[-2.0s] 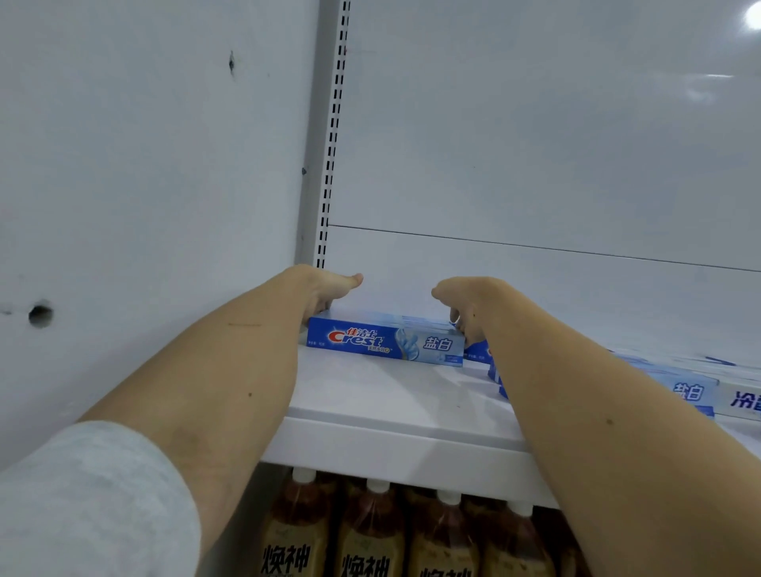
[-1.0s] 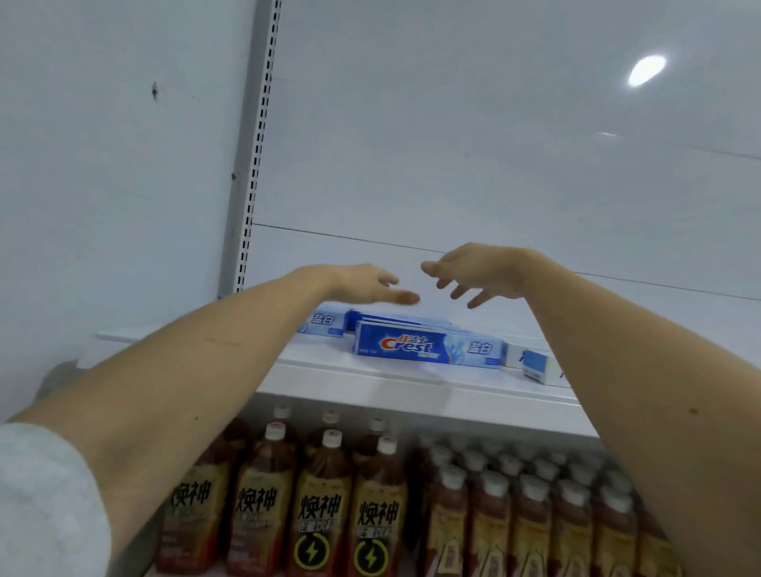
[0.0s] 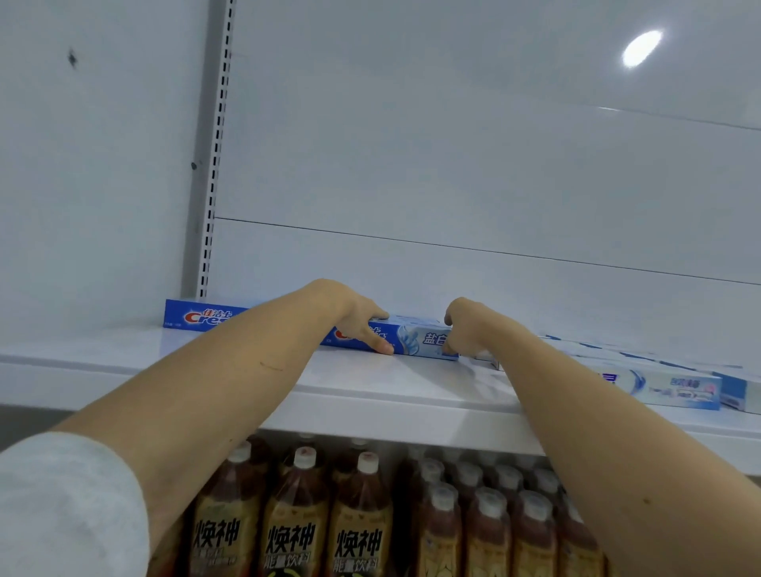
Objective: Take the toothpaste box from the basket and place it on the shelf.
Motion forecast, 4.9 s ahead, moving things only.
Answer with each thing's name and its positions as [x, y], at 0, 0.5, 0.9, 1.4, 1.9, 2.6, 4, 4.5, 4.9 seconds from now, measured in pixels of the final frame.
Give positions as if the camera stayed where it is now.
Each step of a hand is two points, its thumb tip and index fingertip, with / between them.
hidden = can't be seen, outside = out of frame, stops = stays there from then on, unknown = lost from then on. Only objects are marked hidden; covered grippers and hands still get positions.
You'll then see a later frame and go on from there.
white toothpaste boxes: [624, 378] [624, 378] [624, 378] [624, 378] [624, 378] [624, 378] [554, 364] [540, 360] [536, 361]
left hand: [395, 351]/[382, 315] [273, 251]/[234, 254] [256, 295]/[204, 298] [251, 296]/[209, 301] [250, 294]/[214, 304] [411, 225]/[384, 259] [574, 314]/[496, 301] [495, 314]/[434, 319] [491, 308]/[441, 336]
right hand: [453, 344]/[452, 327] [433, 304]/[450, 313] [430, 318]/[451, 329] [424, 307]/[436, 317] [421, 307]/[436, 316] [566, 229]/[540, 260] [594, 343]/[597, 359] [577, 349]/[587, 362] [565, 328]/[573, 344]

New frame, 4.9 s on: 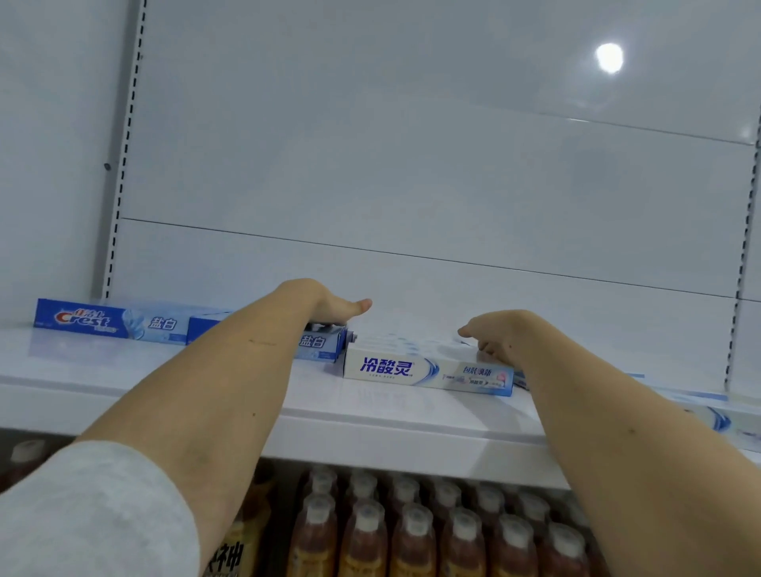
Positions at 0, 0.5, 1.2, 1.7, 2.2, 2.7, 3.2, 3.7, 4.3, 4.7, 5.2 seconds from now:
white toothpaste boxes: [711, 415] [711, 415] [711, 415] [711, 415] [711, 415] [711, 415] [704, 417] [638, 396] [575, 386] [573, 385] [550, 381]
left hand: [376, 311]/[327, 340] [370, 311]/[319, 325] [396, 280]/[364, 300] [430, 386]/[409, 341] [424, 380]/[402, 336] [567, 347]/[507, 309] [694, 430]/[613, 364] [613, 374]/[543, 334] [535, 397]/[475, 347] [542, 333]/[465, 331] [500, 333]/[430, 337]
right hand: [462, 333]/[475, 349] [449, 329]/[468, 347] [464, 322]/[475, 349] [470, 333]/[472, 347] [472, 340]/[469, 352] [609, 277]/[594, 284] [745, 441]/[698, 371] [650, 375]/[637, 375] [591, 368]/[599, 382] [609, 346]/[614, 367] [577, 330]/[582, 336]

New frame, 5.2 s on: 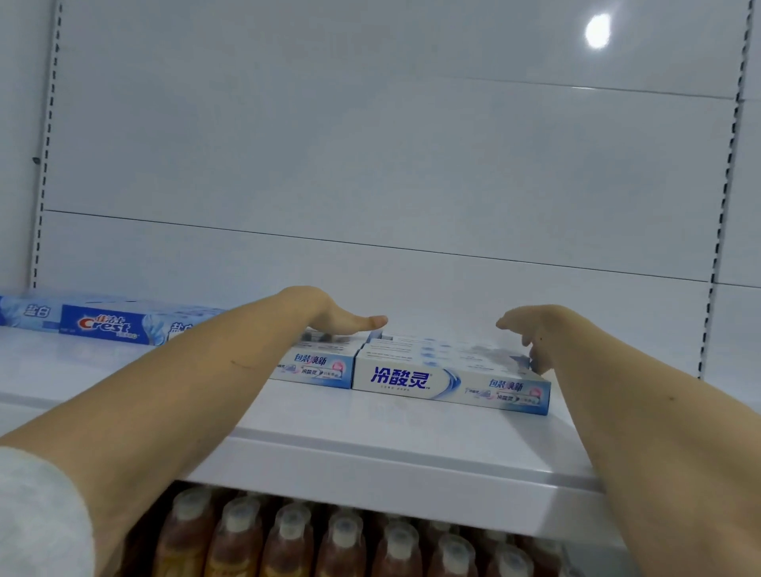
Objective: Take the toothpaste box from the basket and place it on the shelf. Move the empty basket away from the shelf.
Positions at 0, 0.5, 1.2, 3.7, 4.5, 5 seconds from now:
left hand: [391, 322]/[336, 327] [400, 320]/[364, 359] [338, 333]/[316, 343] outside unknown
right hand: [499, 320]/[513, 327] [475, 327]/[494, 349] [494, 334]/[504, 350] unknown

